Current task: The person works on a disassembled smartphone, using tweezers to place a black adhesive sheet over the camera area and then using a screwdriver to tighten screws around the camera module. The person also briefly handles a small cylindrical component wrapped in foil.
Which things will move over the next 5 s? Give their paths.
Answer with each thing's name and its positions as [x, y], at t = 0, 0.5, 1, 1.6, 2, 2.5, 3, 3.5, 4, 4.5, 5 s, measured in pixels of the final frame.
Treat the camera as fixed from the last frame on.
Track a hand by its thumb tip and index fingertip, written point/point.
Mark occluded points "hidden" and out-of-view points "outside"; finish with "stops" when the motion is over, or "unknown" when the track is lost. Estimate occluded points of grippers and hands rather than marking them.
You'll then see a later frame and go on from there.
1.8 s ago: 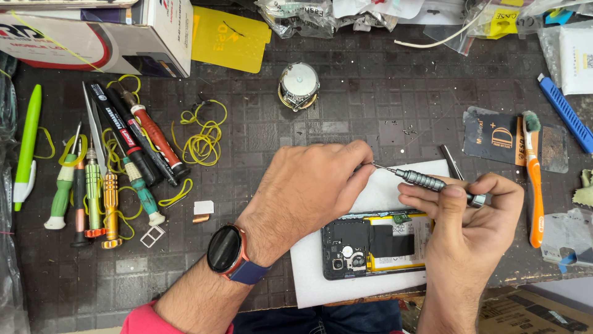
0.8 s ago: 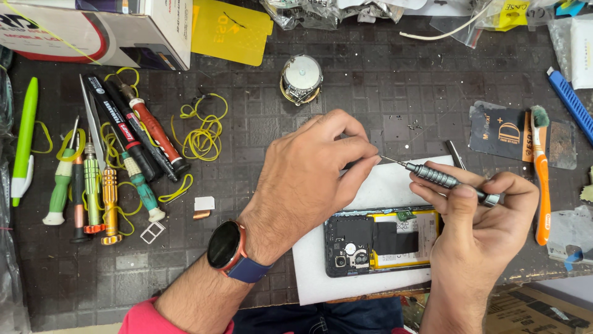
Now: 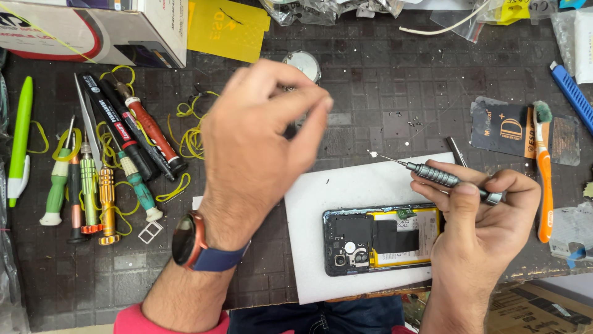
gray metal precision screwdriver: [443, 177] [442, 178] [443, 178] [464, 188] [461, 189] [463, 190] [466, 191] [426, 207] [418, 205] [396, 197] [389, 200]
left hand: [324, 105]/[320, 99] [291, 69]/[288, 57] [301, 71]/[296, 64] [387, 175]/[386, 169] [388, 179]/[386, 173] [390, 180]/[386, 174] [388, 187]/[390, 173] [359, 168]/[369, 173] [354, 161]/[364, 170] [350, 157]/[360, 164] [351, 158]/[360, 165]
right hand: [467, 177]/[491, 181] [466, 177]/[490, 181] [468, 177]/[494, 178] [463, 183]/[513, 195] [460, 183]/[509, 195] [459, 188]/[513, 195] [462, 191]/[521, 193] [426, 205]/[480, 186] [420, 206]/[467, 177] [398, 196]/[423, 168] [390, 199]/[416, 171]

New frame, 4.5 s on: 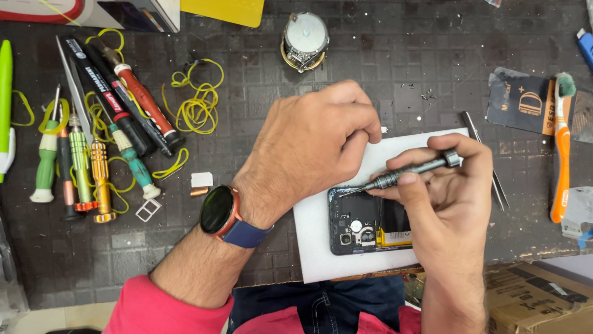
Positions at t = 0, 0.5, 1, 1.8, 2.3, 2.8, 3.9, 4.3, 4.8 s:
gray metal precision screwdriver: [402, 174] [395, 178] [396, 179] [394, 208] [387, 194] [355, 196] [362, 195] [364, 196] [356, 195]
left hand: [355, 131]/[366, 139] [356, 132]/[366, 140] [355, 133]/[365, 140] [353, 132]/[363, 141] [342, 129]/[354, 138] [342, 130]/[352, 141] [346, 131]/[353, 140] stops
right hand: [405, 173]/[433, 143] [396, 176]/[425, 146] [394, 181]/[427, 148] [382, 208]/[421, 182] [355, 236]/[333, 209] [352, 217]/[384, 190] [357, 202]/[392, 188] [364, 202]/[391, 194] [354, 200]/[381, 191]

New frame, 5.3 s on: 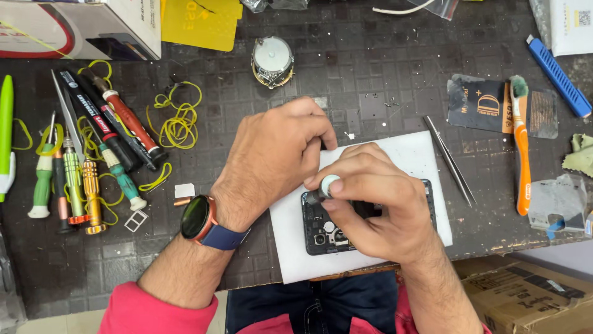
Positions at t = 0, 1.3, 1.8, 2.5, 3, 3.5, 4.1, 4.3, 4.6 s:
gray metal precision screwdriver: [322, 191] [322, 190] [321, 194] [319, 201] [314, 204] [315, 204] [316, 208] stops
right hand: [322, 200]/[342, 185] [323, 199]/[342, 182] [319, 208]/[335, 191] [311, 210]/[331, 192] [309, 215]/[321, 197] [316, 213]/[326, 201] [317, 209]/[328, 202] [311, 211]/[333, 199] [314, 219]/[337, 205]

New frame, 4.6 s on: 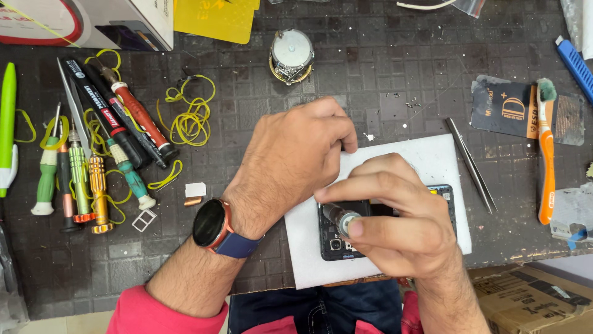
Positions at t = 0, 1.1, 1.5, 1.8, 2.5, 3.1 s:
gray metal precision screwdriver: [340, 219] [343, 217] [343, 214] [515, 157] [532, 139] [535, 139]
left hand: [335, 140]/[345, 149] [336, 137]/[347, 146] [339, 138]/[349, 148] [361, 136]/[361, 128] [394, 95]/[386, 90] [400, 77]/[383, 79]
right hand: [332, 230]/[361, 219] [319, 237]/[353, 226] [320, 240]/[359, 225] [462, 157]/[537, 160] [537, 137]/outside [541, 150]/[588, 156]

